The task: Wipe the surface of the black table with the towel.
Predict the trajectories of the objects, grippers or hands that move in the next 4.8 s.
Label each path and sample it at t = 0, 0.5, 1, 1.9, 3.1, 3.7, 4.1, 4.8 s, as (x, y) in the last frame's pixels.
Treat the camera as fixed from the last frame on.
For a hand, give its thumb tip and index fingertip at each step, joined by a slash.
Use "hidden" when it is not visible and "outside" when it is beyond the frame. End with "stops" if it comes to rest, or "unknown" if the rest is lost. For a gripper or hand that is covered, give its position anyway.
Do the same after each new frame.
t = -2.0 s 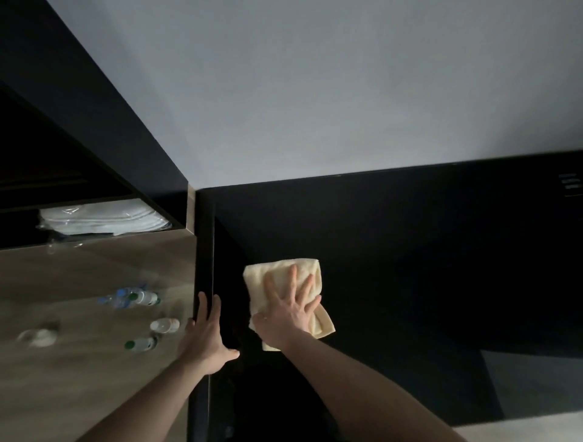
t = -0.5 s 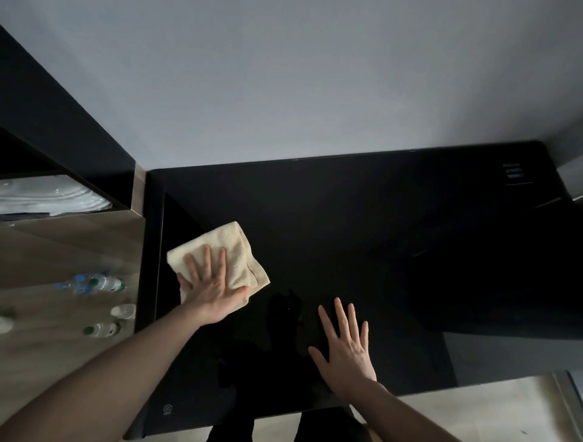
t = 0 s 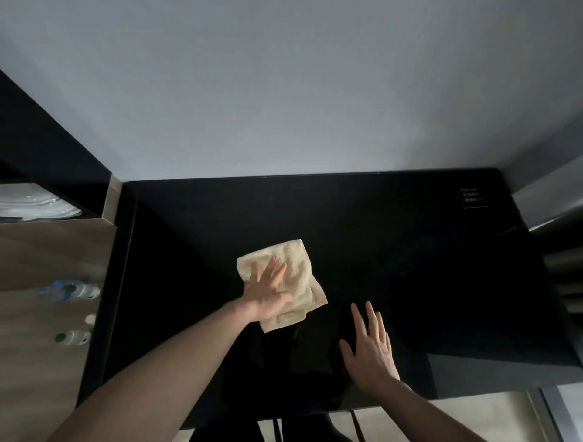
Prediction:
cream folded towel: (281, 283) (279, 282) (325, 276) (475, 268) (519, 264) (376, 288) (393, 286) (308, 289)
left hand: (291, 295)/(285, 261) (208, 359)/(198, 307) (278, 338)/(270, 287) (378, 323)/(362, 264) (380, 331)/(366, 281) (294, 362)/(288, 304) (292, 365)/(288, 307) (186, 354)/(176, 299)
right hand: (343, 338)/(356, 303) (250, 306)/(259, 264) (311, 298)/(312, 260) (454, 281)/(463, 255) (489, 274)/(500, 253) (346, 302)/(361, 273) (370, 301)/(378, 269) (280, 300)/(292, 268)

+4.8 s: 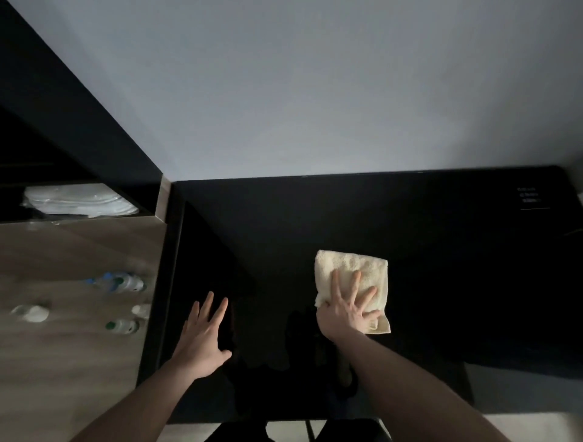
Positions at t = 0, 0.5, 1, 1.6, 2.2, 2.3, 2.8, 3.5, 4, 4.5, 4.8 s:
cream folded towel: (352, 291) (224, 302) (225, 303) (175, 302) (213, 302) (226, 302) (340, 292) (351, 294) (440, 276) (485, 269) (482, 266)
left hand: (232, 348)/(223, 294) (162, 351)/(160, 300) (251, 331)/(242, 276) (191, 320)/(175, 279) (238, 324)/(227, 289) (253, 323)/(244, 290) (371, 314)/(363, 281) (357, 318)/(354, 282) (454, 300)/(443, 265) (468, 286)/(460, 254) (421, 331)/(410, 287)
right hand: (323, 301)/(336, 269) (202, 331)/(208, 291) (281, 372)/(312, 333) (268, 375)/(299, 337) (315, 386)/(342, 347) (328, 384)/(354, 343) (430, 378)/(450, 339) (441, 369)/(465, 334) (535, 363)/(554, 327) (520, 313)/(536, 278) (445, 288)/(462, 249)

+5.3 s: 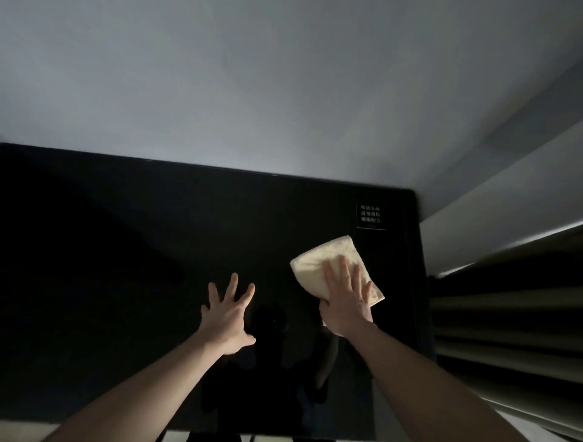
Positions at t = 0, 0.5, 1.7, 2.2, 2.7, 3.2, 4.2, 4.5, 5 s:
cream folded towel: (337, 275) (404, 313) (415, 373) (414, 328) (243, 319) (267, 340) (103, 309) outside outside
left hand: (256, 340)/(252, 282) (281, 362)/(269, 289) (247, 412)/(259, 333) (209, 403)/(217, 339) (121, 387)/(133, 320) (51, 394)/(88, 324) outside outside outside
right hand: (323, 303)/(329, 262) (366, 321)/(391, 288) (376, 367)/(401, 338) (378, 319)/(398, 296) (203, 320)/(228, 288) (243, 334)/(266, 309) (66, 295)/(105, 276) outside (21, 371)/(71, 333)

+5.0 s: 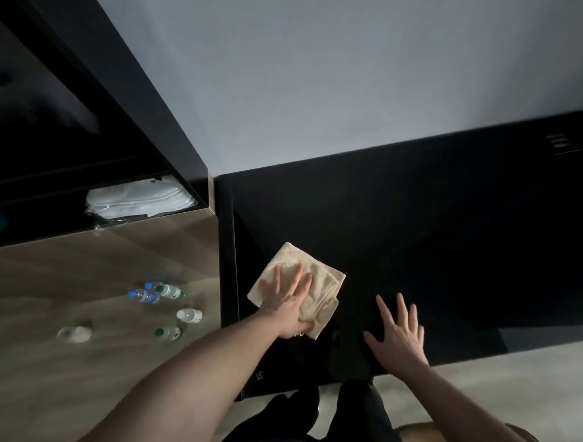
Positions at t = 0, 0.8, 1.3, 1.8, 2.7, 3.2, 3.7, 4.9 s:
cream folded towel: (297, 288) (282, 273) (255, 331) (296, 339) (352, 339) (377, 344) (444, 330) (556, 309)
left hand: (314, 327)/(309, 273) (273, 305)/(292, 273) (252, 359)/(264, 340) (300, 371)/(319, 334) (254, 356)/(272, 318) (263, 356)/(288, 315) (328, 323)/(348, 290) (412, 313)/(419, 278)
right hand: (364, 332)/(380, 296) (352, 332)/(368, 293) (347, 384)/(350, 335) (367, 379)/(365, 329) (333, 365)/(342, 328) (323, 352)/(357, 321) (393, 331)/(420, 307) (496, 300)/(520, 285)

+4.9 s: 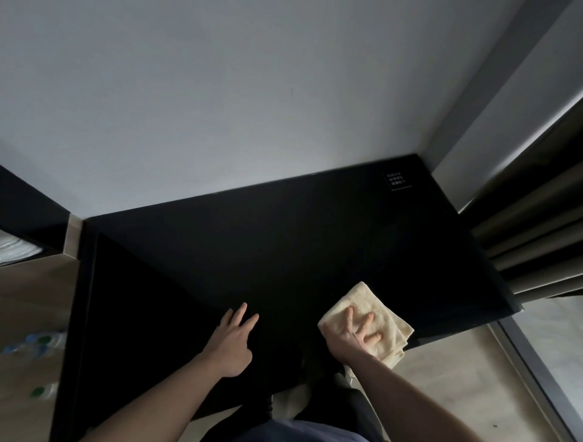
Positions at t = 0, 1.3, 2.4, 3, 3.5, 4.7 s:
cream folded towel: (367, 328) (466, 296) (466, 256) (305, 307) (304, 307) (117, 342)
left hand: (240, 347)/(257, 311) (327, 318)/(337, 289) (321, 305)/(321, 278) (231, 347)/(237, 310) (334, 318)/(310, 284) (115, 363)/(90, 335)
right hand: (320, 325)/(348, 308) (418, 295)/(438, 281) (431, 259)/(443, 244) (276, 333)/(278, 304) (377, 311)/(382, 284) (249, 348)/(264, 313)

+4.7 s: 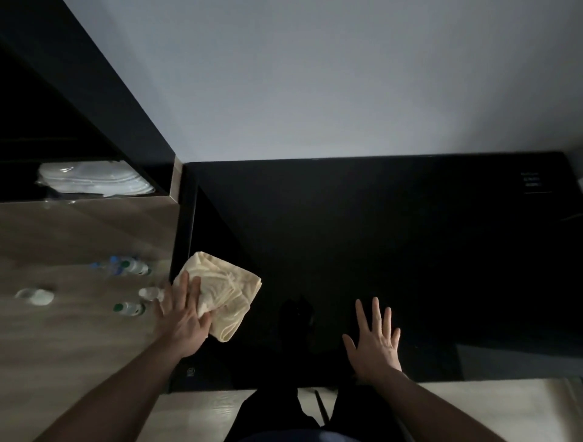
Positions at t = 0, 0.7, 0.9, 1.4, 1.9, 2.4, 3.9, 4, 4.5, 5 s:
cream folded towel: (215, 294) (266, 286) (328, 278) (417, 271) (406, 269) (525, 260) (550, 179) (535, 179) (387, 181) (382, 178)
left hand: (214, 315)/(192, 282) (307, 283)/(272, 262) (366, 281)/(334, 258) (429, 289)/(412, 254) (328, 315)/(315, 272) (424, 299)/(411, 250) (455, 249)/(445, 202) (441, 243)/(434, 203) (290, 260)/(269, 216) (284, 263)/(264, 219)
right hand: (344, 334)/(363, 302) (423, 329)/(448, 299) (466, 326)/(491, 298) (485, 315)/(501, 287) (373, 297)/(385, 257) (489, 278)/(504, 246) (505, 176)/(519, 164) (489, 177)/(502, 163) (347, 182)/(360, 165) (359, 188)/(370, 166)

